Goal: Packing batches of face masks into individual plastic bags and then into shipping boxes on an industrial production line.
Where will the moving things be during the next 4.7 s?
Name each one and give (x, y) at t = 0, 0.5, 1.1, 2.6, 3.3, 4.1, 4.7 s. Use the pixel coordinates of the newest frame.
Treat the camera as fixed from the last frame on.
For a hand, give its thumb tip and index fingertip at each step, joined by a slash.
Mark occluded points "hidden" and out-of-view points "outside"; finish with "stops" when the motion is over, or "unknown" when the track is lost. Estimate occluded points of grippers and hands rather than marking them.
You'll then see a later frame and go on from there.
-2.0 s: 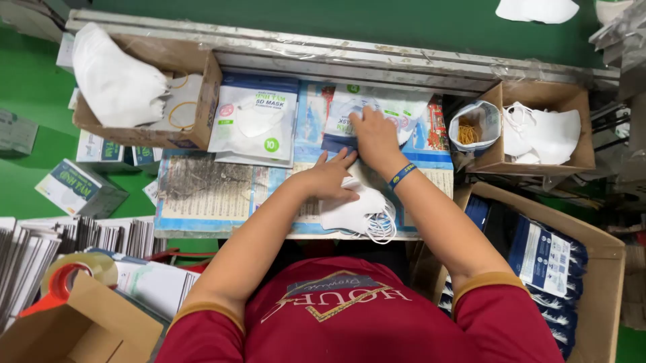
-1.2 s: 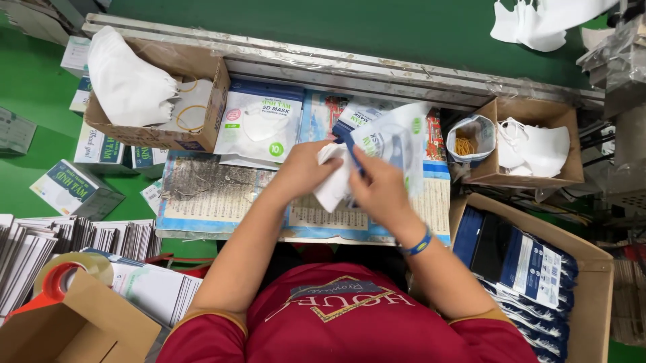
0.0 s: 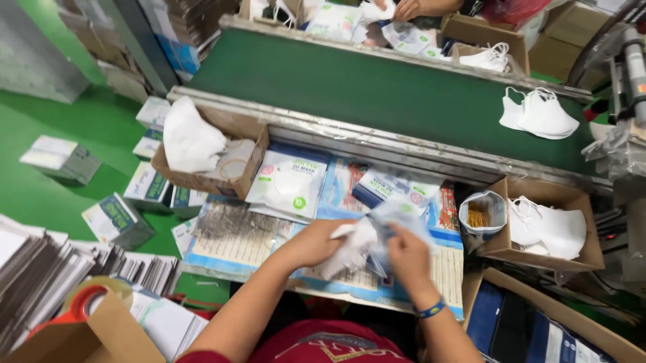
batch of white face masks: (540, 115) (540, 115) (540, 115) (540, 115) (406, 58) (372, 235) (386, 244)
white and blue plastic mask bag: (400, 234) (403, 245) (395, 252) (290, 181) stops
left hand: (346, 244)/(357, 228) (357, 242)/(364, 233) (365, 250)/(376, 244) (296, 148)/(304, 121) (382, 93)/(353, 91) (355, 264)/(353, 224) (372, 277)/(370, 252)
right hand: (392, 238)/(388, 220) (379, 247)/(379, 227) (364, 263)/(365, 238) (349, 156)/(359, 133) (387, 112)/(401, 106) (367, 264)/(368, 236) (373, 272)/(374, 250)

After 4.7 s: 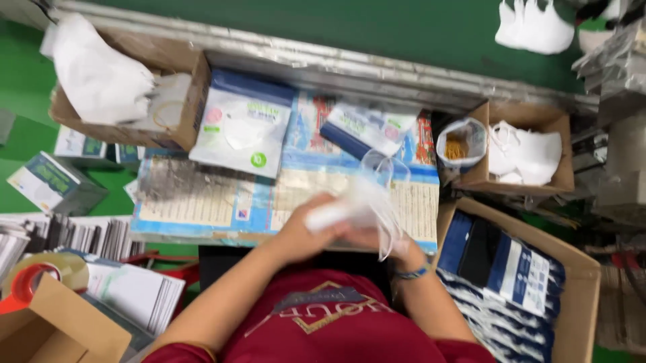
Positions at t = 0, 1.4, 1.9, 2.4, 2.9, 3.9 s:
batch of white face masks: (361, 210) (328, 182) (318, 163) hidden hidden hidden
white and blue plastic mask bag: (367, 129) (360, 126) (362, 159) (358, 273) (350, 237) (281, 150)
left hand: (347, 237)/(345, 209) (319, 176)/(331, 166) (328, 163)/(330, 161) (344, 293)/(342, 290) (343, 223)/(340, 207) (242, 100)/(242, 94)
right hand: (349, 225)/(350, 201) (371, 140)/(358, 132) (325, 183)/(329, 150) (356, 271)/(348, 238) (361, 219)/(358, 220) (332, 110)/(331, 125)

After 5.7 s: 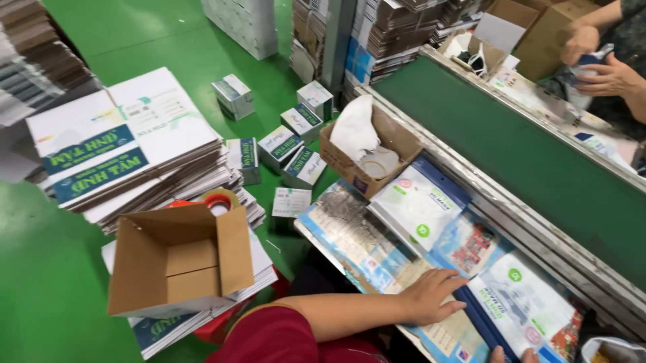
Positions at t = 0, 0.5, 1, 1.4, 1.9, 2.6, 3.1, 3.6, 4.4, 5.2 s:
stack of empty mask bags: (517, 309) (501, 321) stops

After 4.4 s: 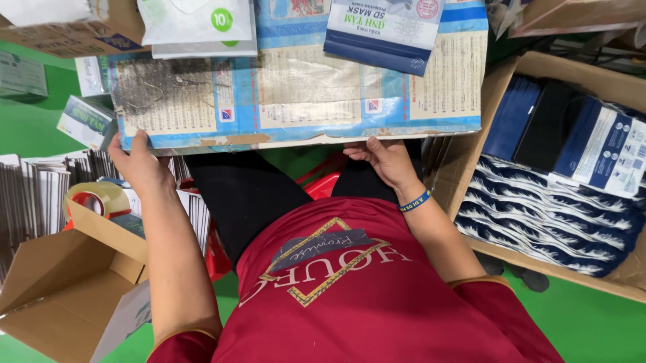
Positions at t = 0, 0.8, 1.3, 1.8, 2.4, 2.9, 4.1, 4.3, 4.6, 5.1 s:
batch of white face masks: hidden hidden outside outside outside outside (326, 105) (339, 98) (349, 116) (370, 120)
white and blue plastic mask bag: (384, 25) (384, 25) (384, 25) (384, 25) (384, 25) (384, 25) (384, 25) (384, 25) (384, 25) outside
left hand: (139, 132)/(119, 129) (80, 98)/(28, 89) outside outside outside outside (333, 103)/(331, 57) (336, 100)/(338, 66) (322, 132)/(335, 94) (375, 108)/(385, 52)
right hand: (372, 136)/(357, 131) (385, 156)/(370, 146) (445, 27)/(443, 26) (439, 20)/(438, 28) (431, 26)/(431, 33) (426, 43)/(428, 47) (350, 100)/(341, 64) (358, 95)/(349, 61) (389, 62)/(384, 36) (396, 56)/(399, 47)

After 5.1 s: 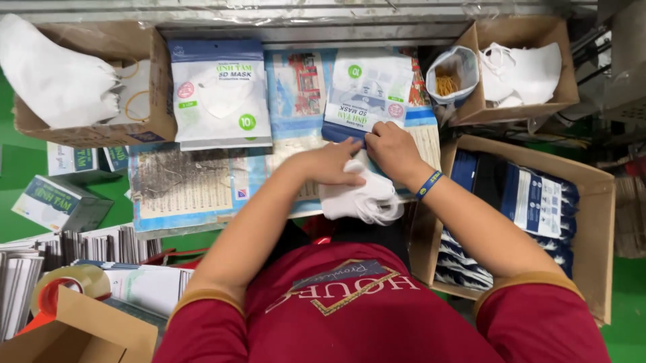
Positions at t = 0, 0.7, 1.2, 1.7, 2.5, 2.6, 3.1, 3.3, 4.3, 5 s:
batch of white face masks: (359, 196) (360, 202) (305, 153) (315, 170) hidden hidden hidden hidden hidden hidden
white and blue plastic mask bag: (368, 99) (358, 113) (356, 117) (365, 145) (328, 207) (347, 234) (341, 222) (338, 219) (264, 144) (209, 102)
left hand: (359, 186)/(360, 144) (359, 186)/(359, 159) (309, 133)/(311, 123) (301, 149)/(308, 133) (341, 212)/(345, 189) (352, 237)/(356, 217) (323, 200)/(315, 187) (325, 203)/(315, 202) (227, 91)/(199, 69) (207, 123)/(133, 88)
right hand: (370, 147)/(372, 142) (360, 120)/(353, 115) (339, 142)/(336, 118) (354, 137)/(344, 122) (311, 229)/(306, 191) (333, 247)/(326, 213) (346, 195)/(344, 193) (348, 193)/(348, 193) (294, 82)/(299, 86) (223, 104)/(223, 92)

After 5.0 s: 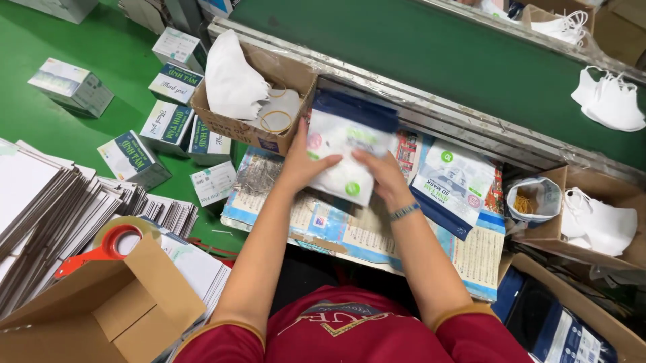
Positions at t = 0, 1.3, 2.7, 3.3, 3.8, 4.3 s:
white and blue plastic mask bag: (345, 147) (88, 338) (119, 347) (78, 360) outside hidden
stack of filled mask bags: (345, 149) (88, 341) (119, 348) (80, 362) outside hidden
open cardboard shipping box: (111, 313) (111, 313) (111, 313) outside outside hidden
left hand: (341, 163)/(301, 114) (70, 341)/(76, 323) (147, 325)/(114, 318) outside (136, 333)/(118, 319) (346, 213)/(343, 187)
right hand: (359, 154)/(358, 144) (347, 280)/(328, 264) (240, 360)/(239, 358) (276, 336)/(268, 337) (321, 309)/(307, 307) (465, 322)/(452, 309)

